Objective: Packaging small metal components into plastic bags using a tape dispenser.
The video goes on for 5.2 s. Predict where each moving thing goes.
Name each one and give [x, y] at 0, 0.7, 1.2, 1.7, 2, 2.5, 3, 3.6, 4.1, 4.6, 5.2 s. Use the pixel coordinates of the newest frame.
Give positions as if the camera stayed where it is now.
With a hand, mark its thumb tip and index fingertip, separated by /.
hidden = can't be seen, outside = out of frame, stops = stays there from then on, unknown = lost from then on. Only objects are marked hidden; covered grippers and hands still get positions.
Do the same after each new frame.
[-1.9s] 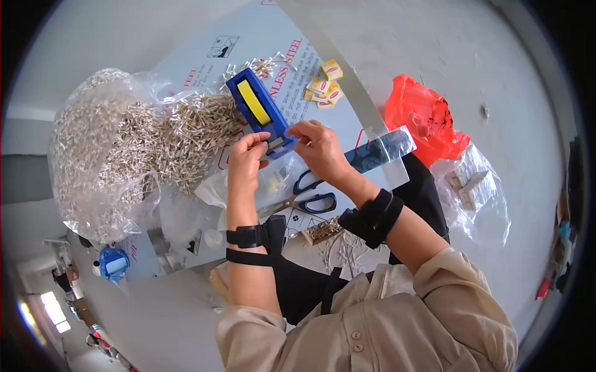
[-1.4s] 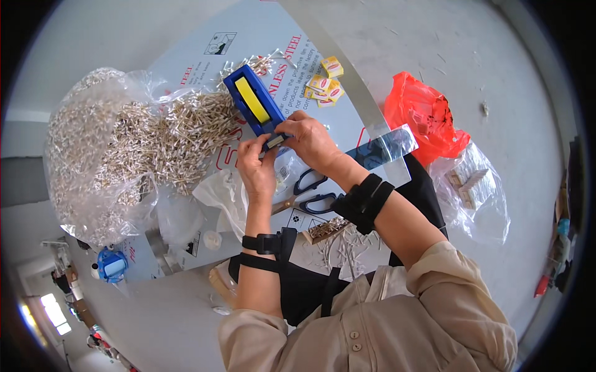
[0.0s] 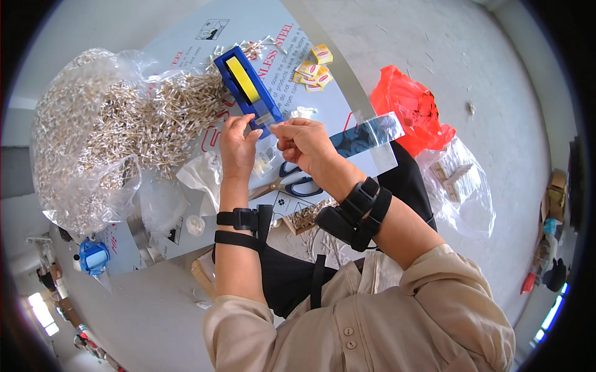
strip of clear tape: [267, 124] [270, 144] [284, 164] [284, 167] [282, 166] [283, 169] [285, 172] [290, 169] [279, 153] [274, 140] [271, 131]
left hand: [259, 133]/[253, 118] [259, 132]/[251, 117] [258, 132]/[251, 116] [249, 140]/[247, 136] [251, 127]/[258, 131] [260, 122]/[261, 126] [246, 124]/[245, 129] [249, 81]/[227, 58] [249, 66]/[231, 49] [255, 79]/[233, 52] [258, 102]/[233, 51]
right hand: [272, 126]/[278, 129] [274, 164]/[280, 173] [304, 195]/[307, 200] [310, 195]/[309, 194] [310, 196]/[308, 198] [309, 200]/[308, 203] [309, 201]/[310, 204] [306, 204]/[312, 208] [292, 178]/[297, 183] [283, 154]/[286, 157] [276, 135]/[282, 148]

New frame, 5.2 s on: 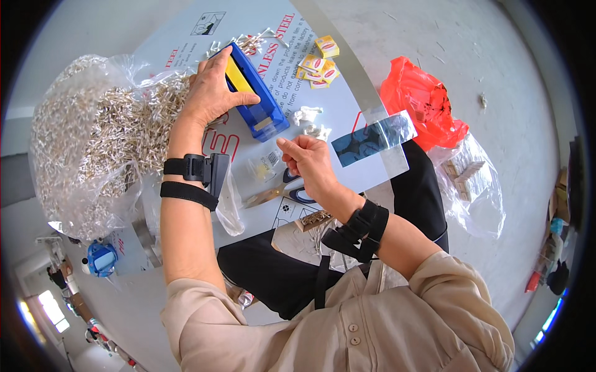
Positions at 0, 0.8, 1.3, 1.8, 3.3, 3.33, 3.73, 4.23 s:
strip of clear tape: [273, 134] [268, 133] [292, 124] [286, 114] stops
right hand: [278, 139]/[286, 152] [269, 135]/[276, 145] [313, 123]/[322, 132] [301, 109]/[305, 116] [310, 107]/[304, 100] [309, 108]/[304, 101] [309, 111]/[303, 104] [303, 109]/[300, 106]

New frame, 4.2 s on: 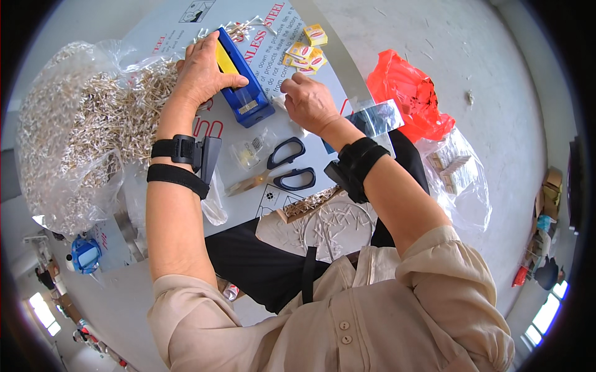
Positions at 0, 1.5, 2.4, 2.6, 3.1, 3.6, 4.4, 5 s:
strip of clear tape: [268, 99] [258, 122] [263, 132] [264, 136] stops
left hand: [244, 83]/[215, 31] [236, 76]/[230, 45] [238, 87]/[240, 60] [236, 91]/[242, 64] [238, 91]/[241, 68] [232, 91]/[238, 68] [238, 94]/[241, 71] [225, 113]/[226, 114]
right hand: [289, 96]/[287, 93] [263, 132]/[269, 138] [272, 149]/[272, 154] [276, 156]/[276, 161] [277, 159]/[275, 164] [273, 160]/[274, 171] [279, 159]/[279, 169] [284, 159]/[279, 167]

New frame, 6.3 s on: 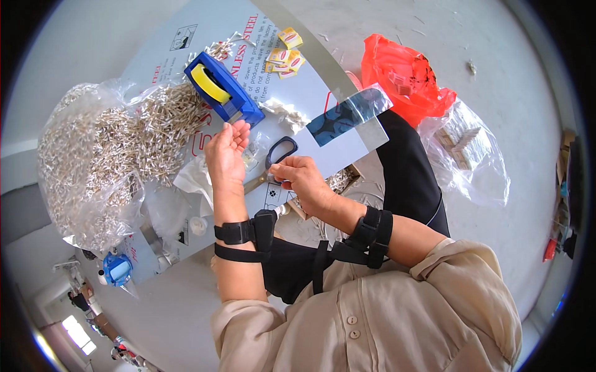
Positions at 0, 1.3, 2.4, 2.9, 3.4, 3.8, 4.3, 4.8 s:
strip of clear tape: [254, 145] [260, 145] [337, 141] [344, 129] [343, 125] [341, 119] stops
left hand: [226, 123]/[239, 123] [242, 118]/[240, 122] [319, 112]/[315, 110] [329, 103]/[325, 102] [326, 102]/[324, 98] stops
right hand: [270, 166]/[271, 175] [276, 164]/[278, 173] [353, 165]/[358, 165] [358, 152]/[360, 158] [356, 148]/[366, 152] [358, 147]/[356, 143] stops

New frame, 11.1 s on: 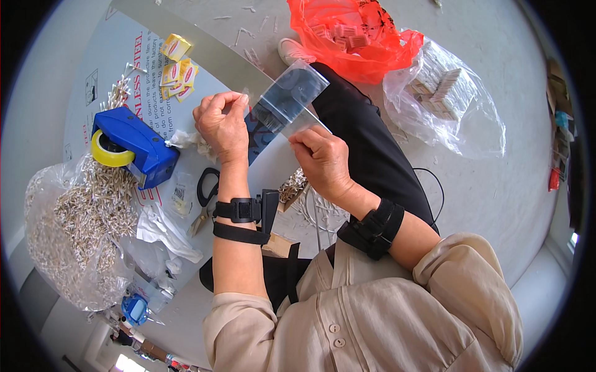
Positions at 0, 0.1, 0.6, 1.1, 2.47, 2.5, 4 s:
strip of clear tape: hidden [268, 118] [269, 119] [269, 118] [271, 122] [271, 123] [280, 116]

